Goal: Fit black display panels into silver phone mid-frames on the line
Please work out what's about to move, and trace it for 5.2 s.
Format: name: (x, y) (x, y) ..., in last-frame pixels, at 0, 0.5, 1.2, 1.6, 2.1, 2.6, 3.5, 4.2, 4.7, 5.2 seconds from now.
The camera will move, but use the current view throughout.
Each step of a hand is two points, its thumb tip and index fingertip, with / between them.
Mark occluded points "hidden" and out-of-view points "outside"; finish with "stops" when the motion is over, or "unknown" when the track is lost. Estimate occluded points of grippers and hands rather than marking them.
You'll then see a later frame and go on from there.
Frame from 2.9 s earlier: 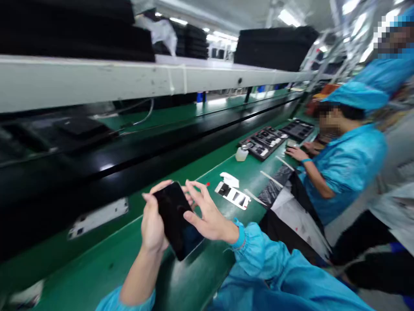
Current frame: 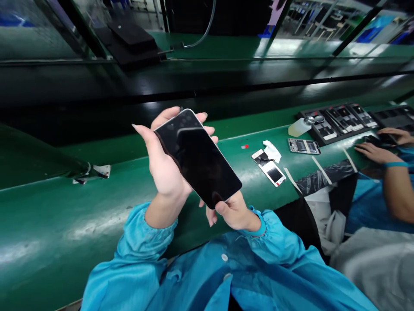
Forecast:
assembled phone with black screen: (198, 158) (195, 152) (248, 180) (255, 163) (247, 127) (243, 111) (291, 105) stops
black display panel with flex cable: (268, 168) (268, 168) (268, 168) (268, 168) (258, 162) (263, 164) (260, 159) (273, 161) (270, 164) (265, 155)
silver phone mid-frame: (198, 121) (198, 121) (198, 121) (198, 121) (198, 121) (198, 121) (198, 121) (227, 118) (223, 114) (211, 138)
left hand: (130, 111)/(180, 109) (124, 107)/(173, 106) (240, 134)/(247, 149) (245, 120)/(249, 135) unknown
right hand: (215, 206)/(213, 222) (216, 188)/(214, 217) (260, 155)/(231, 151) (271, 155)/(247, 154) (259, 175)/(271, 170) (268, 169)/(276, 169) (260, 160)/(247, 158) (284, 162)/(258, 163) (280, 162)/(254, 165) (277, 158)/(253, 160)

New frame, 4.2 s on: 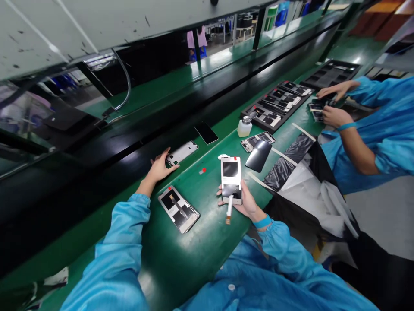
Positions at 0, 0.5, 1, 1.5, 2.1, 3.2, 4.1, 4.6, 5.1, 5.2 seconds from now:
black display panel with flex cable: (231, 180) (228, 185) (211, 187) (192, 181) (146, 174) (135, 196) (210, 196) (218, 212) (185, 241) (168, 246)
silver phone mid-frame: (182, 153) (173, 155) (150, 199) (189, 227) (152, 217) (119, 280) outside (107, 234) (105, 232) (95, 237)
left hand: (182, 164)/(172, 151) (171, 161)/(157, 147) (114, 175)/(150, 162) (174, 216)/(195, 187) (124, 207)/(154, 176) (34, 261)/(135, 194) outside/(33, 287) outside/(30, 202) outside/(14, 202) outside/(1, 209)
right hand: (239, 177)/(221, 186) (234, 181)/(216, 192) (218, 188)/(206, 193) (201, 183)/(203, 170) (203, 167)/(208, 173) (164, 225)/(172, 225) (215, 209)/(203, 198) (232, 242)/(212, 197) (160, 295)/(162, 215) outside/(157, 224)

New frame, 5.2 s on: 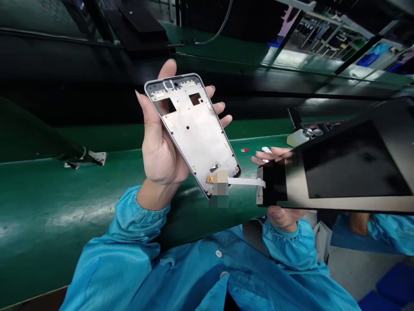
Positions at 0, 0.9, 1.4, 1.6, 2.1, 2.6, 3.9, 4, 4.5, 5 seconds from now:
black display panel with flex cable: (340, 166) (275, 156) (253, 155) (237, 142) (224, 144) (241, 145) (231, 184) (234, 185) (225, 167) (207, 150)
silver phone mid-frame: (193, 135) (194, 130) (211, 137) (221, 148) (215, 151) (238, 145) (231, 184) (234, 185) (225, 167) (207, 150)
left hand: (135, 76)/(174, 56) (160, 95)/(180, 72) (197, 121)/(196, 93) (218, 141)/(212, 106) (230, 147)/(221, 118) (207, 135)/(221, 95) (240, 136)/(250, 147) (245, 140)/(253, 150) (233, 117)/(235, 128) (192, 95)/(203, 105)
right hand: (267, 212)/(274, 154) (247, 191)/(275, 157) (248, 200)/(252, 154) (234, 191)/(243, 140) (218, 187)/(226, 143) (236, 169)/(235, 132) (272, 148)/(247, 170) (268, 147)/(248, 170) (257, 153)/(231, 165) (236, 182)/(236, 201)

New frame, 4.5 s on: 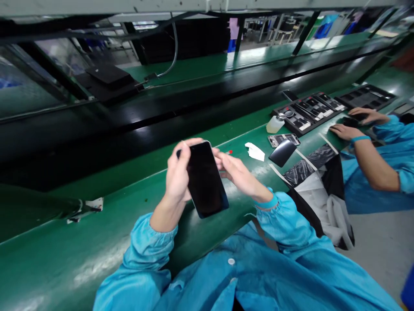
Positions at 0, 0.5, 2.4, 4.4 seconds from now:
black display panel with flex cable: (204, 179) (172, 172) (189, 131) (212, 133)
silver phone mid-frame: (204, 179) (172, 172) (189, 131) (212, 133)
glossy black film sheet: (283, 153) (283, 153) (281, 147) (300, 159)
left hand: (186, 138)/(199, 143) (149, 131)/(164, 134) (184, 100)/(184, 99) (200, 173)/(189, 165)
right hand: (220, 160)/(210, 175) (212, 190)/(224, 206) (281, 146)/(292, 146) (293, 152)/(302, 157)

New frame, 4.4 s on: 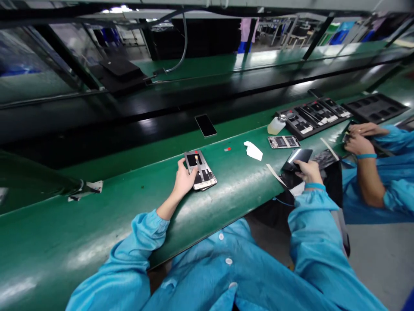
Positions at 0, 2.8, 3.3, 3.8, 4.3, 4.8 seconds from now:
black display panel with flex cable: (199, 169) (176, 181) (151, 186) (153, 174) (161, 172) (163, 173)
left hand: (197, 167)/(187, 158) (169, 180)/(169, 156) unknown
right hand: (291, 154)/(300, 159) (174, 189)/(169, 174) (144, 187)/(141, 182) (183, 158)/(188, 161) (229, 148)/(231, 153) (227, 149)/(231, 151)

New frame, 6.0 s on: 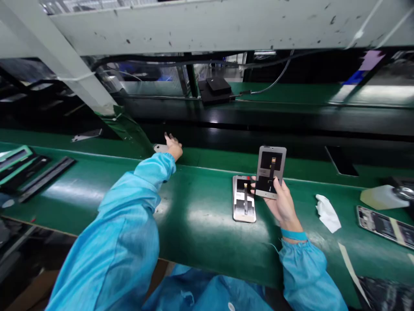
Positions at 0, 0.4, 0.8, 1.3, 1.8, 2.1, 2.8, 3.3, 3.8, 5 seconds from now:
black display panel with flex cable: (270, 172) (275, 169) (277, 169) (278, 168) (281, 169) (280, 169) (282, 173) (288, 174) hidden (219, 159)
silver phone mid-frame: (162, 149) (196, 147) (205, 147) (204, 142) (220, 189) (217, 199) (209, 188) (191, 164) (195, 156) (207, 165)
left hand: (194, 144)/(190, 138) (206, 140)/(203, 136) (205, 156)/(199, 135) (206, 146)/(191, 129) (198, 169)/(232, 134) (187, 172)/(226, 146) (177, 155)/(215, 128) (159, 130)/(184, 112) (167, 139)/(182, 116) (208, 163)/(211, 136)
right hand: (274, 176)/(267, 171) (278, 173)/(269, 170) (289, 172)/(269, 167) (292, 172)/(271, 167) (294, 174)/(273, 166) (289, 174)/(270, 168) (284, 177)/(277, 173) (281, 183)/(280, 168) unknown

